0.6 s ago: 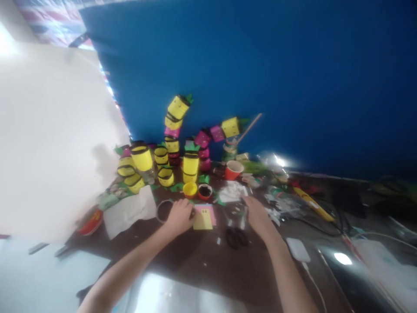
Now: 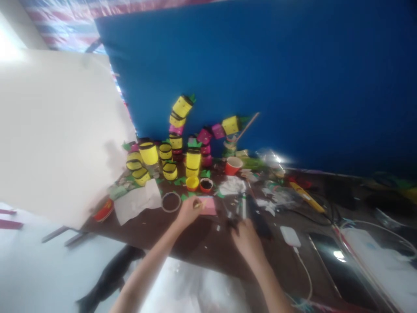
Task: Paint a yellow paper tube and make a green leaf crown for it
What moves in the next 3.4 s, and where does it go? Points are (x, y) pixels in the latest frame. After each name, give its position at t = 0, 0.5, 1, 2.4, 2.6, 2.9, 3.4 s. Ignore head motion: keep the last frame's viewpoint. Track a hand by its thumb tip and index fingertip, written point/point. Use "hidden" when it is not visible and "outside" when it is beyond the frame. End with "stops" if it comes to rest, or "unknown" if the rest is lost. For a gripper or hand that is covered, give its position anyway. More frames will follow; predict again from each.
small yellow paper with a drawn face: (198, 205) (205, 206) (205, 215) (206, 208) (206, 210) (207, 212) (208, 213)
black-handled scissors: (233, 223) (240, 224) (219, 215) hidden (230, 229) (228, 229) (226, 231)
right hand: (235, 227)/(236, 229) (239, 224)/(238, 224) (211, 211)/(217, 210) unknown

